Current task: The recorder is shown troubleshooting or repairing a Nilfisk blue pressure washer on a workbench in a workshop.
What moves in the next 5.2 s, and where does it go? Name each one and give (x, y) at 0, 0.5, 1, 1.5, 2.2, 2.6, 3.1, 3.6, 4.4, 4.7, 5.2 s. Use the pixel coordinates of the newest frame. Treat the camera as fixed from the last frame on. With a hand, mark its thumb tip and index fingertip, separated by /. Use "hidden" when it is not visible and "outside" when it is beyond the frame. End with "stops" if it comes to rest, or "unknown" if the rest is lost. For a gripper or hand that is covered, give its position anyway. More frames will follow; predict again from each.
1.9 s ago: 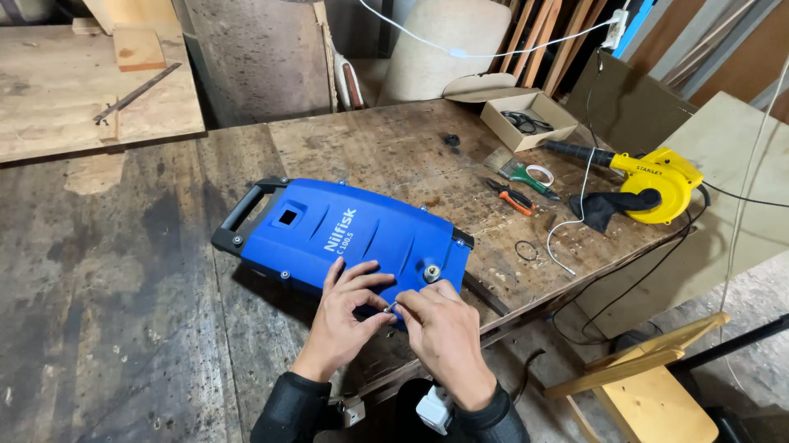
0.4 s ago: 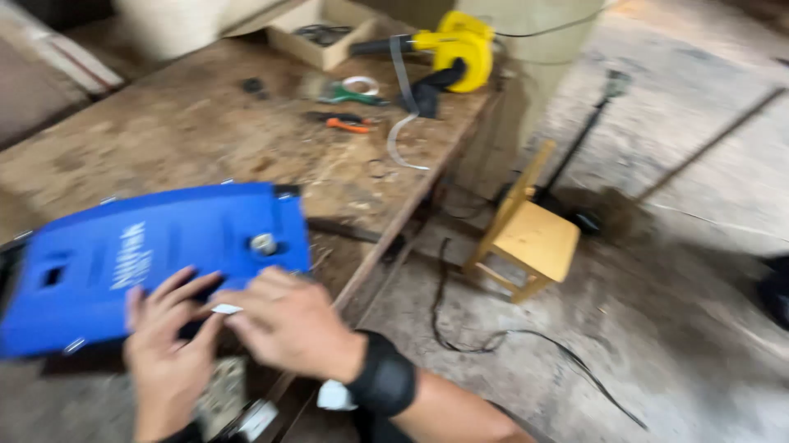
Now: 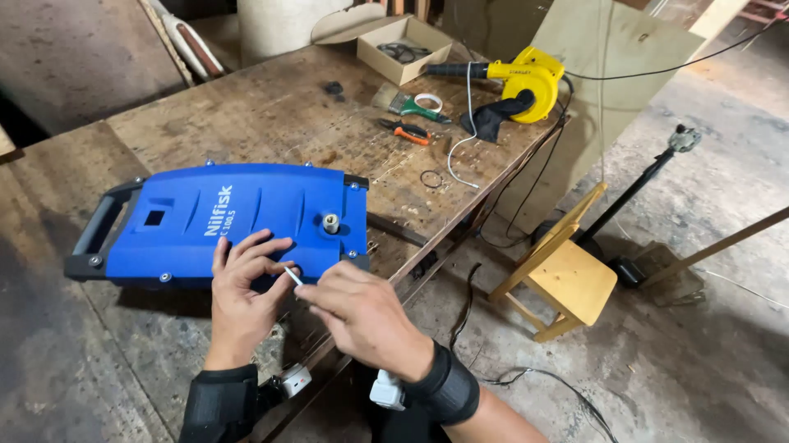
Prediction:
small silver hex key: (295, 278) (287, 269) (280, 262) (274, 255) (297, 271) (267, 289) hidden hidden (280, 265) (285, 262) (292, 261)
small silver casing screw: (288, 271) hidden hidden hidden (285, 265) hidden hidden hidden (272, 274) (273, 273) (277, 269)
left hand: (292, 275)/(292, 275) (289, 275)/(288, 251) (286, 275)/(260, 249) (283, 277)/(279, 275) (285, 272)/(285, 269) (287, 275)/(288, 269) (275, 273)/(282, 260) (282, 277)/(281, 268) (289, 283)/(276, 275) stops
right hand: (313, 314)/(301, 292) (250, 300)/(244, 290) (234, 282)/(202, 279) (242, 228)/(246, 223) (320, 282)/(322, 273) (284, 328)/(271, 313) (228, 306)/(224, 295) (254, 249)/(238, 232) (305, 265)/(295, 255) (312, 262)/(304, 256) (320, 264)/(313, 257)

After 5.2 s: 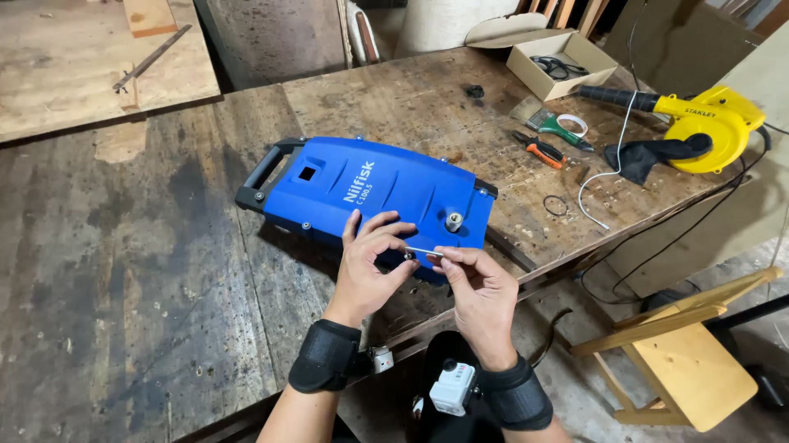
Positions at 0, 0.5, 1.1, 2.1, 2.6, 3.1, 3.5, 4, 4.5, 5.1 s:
small silver hex key: (423, 251) (425, 258) (400, 267) (380, 254) (397, 228) (414, 251) (421, 248) (408, 263) (366, 253) (423, 240)
left hand: (415, 266)/(407, 256) (414, 259)/(409, 256) (413, 261)/(412, 258) (405, 259)/(396, 230) (410, 256)/(385, 226) (412, 261)/(406, 256) (409, 263)/(409, 256) (409, 259)/(411, 254) (395, 253)/(405, 253) (410, 256)/(414, 252)
right hand: (447, 260)/(443, 252) (447, 276)/(443, 265) (401, 295)/(395, 279) (395, 257)/(405, 251) (405, 245)/(413, 248) (421, 259)/(409, 238) (444, 259)/(435, 240) (416, 303)/(407, 276) (373, 264)/(379, 257) (441, 236)/(437, 226)

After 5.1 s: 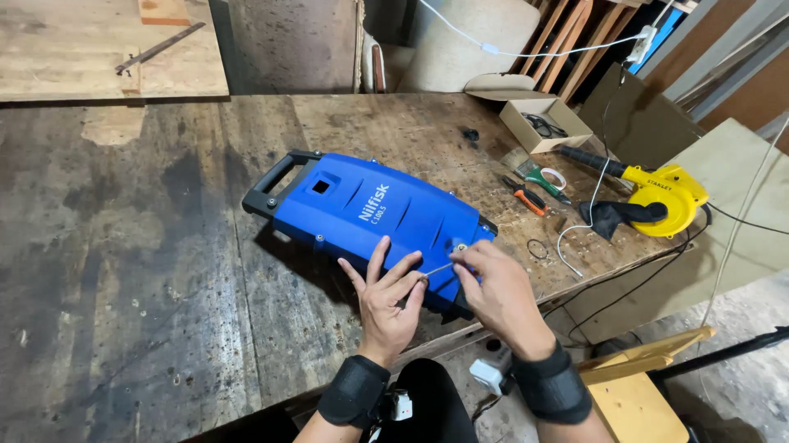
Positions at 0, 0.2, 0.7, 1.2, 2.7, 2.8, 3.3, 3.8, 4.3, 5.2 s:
small silver hex key: (439, 269) (440, 281) (433, 269) (427, 258) (417, 260) (426, 260) (447, 280) (423, 291) (425, 291) (435, 288)
right hand: (457, 267)/(453, 257) (468, 301)/(459, 284) (402, 308)/(400, 297) (428, 238)/(433, 236) (406, 241)/(411, 234) (421, 239)/(428, 236) (470, 291)/(476, 283) (447, 331)/(429, 314) (432, 335)/(425, 311) (456, 323)/(443, 301)

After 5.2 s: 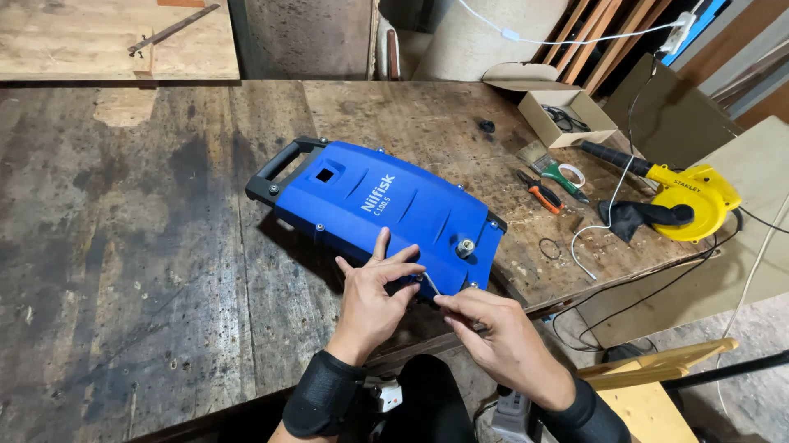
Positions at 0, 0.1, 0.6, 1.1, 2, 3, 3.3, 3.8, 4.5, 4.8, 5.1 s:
small silver hex key: (432, 284) (432, 284) (448, 291) (434, 240) (432, 255) (440, 272) (443, 278) (438, 276) (430, 274) hidden hidden
left hand: (416, 290)/(424, 273) (416, 287)/(424, 275) (444, 280)/(439, 278) (436, 247)/(431, 240) (425, 270)/(424, 263) (421, 287)/(428, 276) (424, 282)/(431, 274) (425, 280)/(428, 274) (423, 286)/(423, 282) stops
right hand: (452, 321)/(439, 299) (451, 323)/(441, 300) (461, 327)/(455, 306) (472, 316)/(478, 283) (468, 313)/(469, 291) (434, 275)/(455, 287) (447, 290)/(448, 268) (433, 281)/(439, 271) (435, 279)/(431, 258) (427, 277)/(441, 276) (423, 272)/(442, 286)

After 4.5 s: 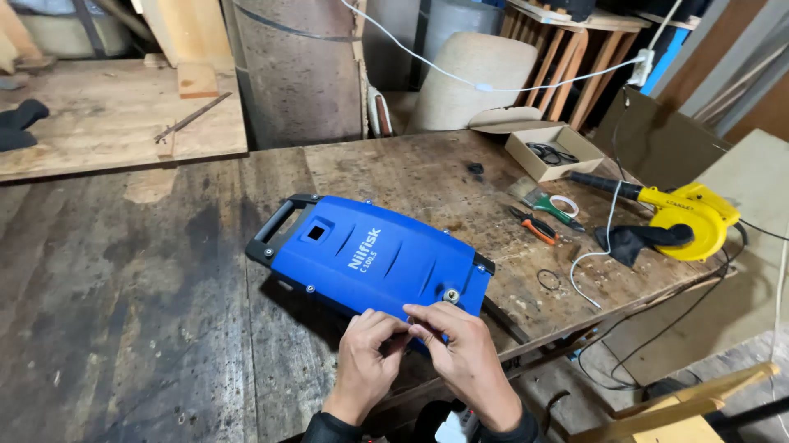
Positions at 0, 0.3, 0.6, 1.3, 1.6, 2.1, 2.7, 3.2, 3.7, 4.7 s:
left hand: (407, 336)/(406, 331) (405, 336)/(402, 331) (407, 336)/(404, 329) (400, 336)/(398, 329) (399, 341)/(403, 332) (399, 334)/(398, 333) (404, 353)/(406, 337) (393, 350)/(392, 343) (399, 349)/(389, 345) (411, 338)/(395, 334)
right hand: (414, 329)/(410, 308) (406, 327)/(420, 325) (401, 323)/(419, 336) (416, 346)/(402, 325) (395, 340)/(409, 333) (393, 333)/(387, 322) (429, 383)/(395, 335) (403, 357)/(410, 353) (395, 355)/(404, 350) (413, 338)/(401, 319)

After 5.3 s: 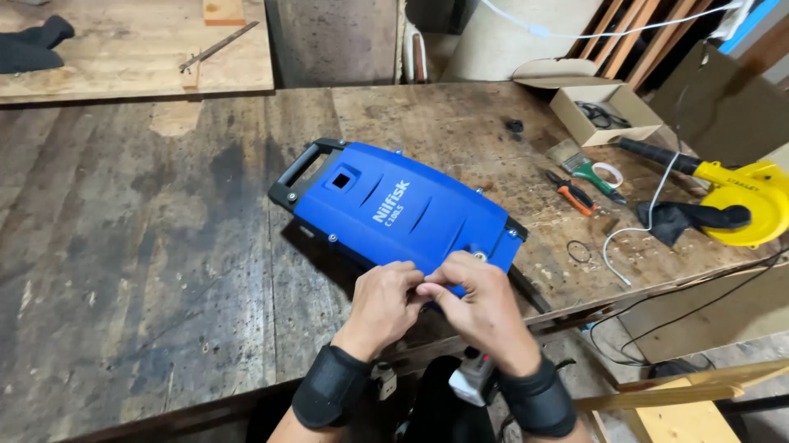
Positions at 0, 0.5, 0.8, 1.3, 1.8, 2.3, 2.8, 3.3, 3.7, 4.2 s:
right hand: (423, 292)/(432, 286) (442, 295)/(425, 275) (448, 288)/(440, 268) (433, 283)/(457, 296) (429, 280)/(449, 300) (429, 275)/(447, 301) (437, 274)/(455, 300) (429, 276)/(436, 301) (432, 289)/(449, 290) (443, 302)/(431, 292)

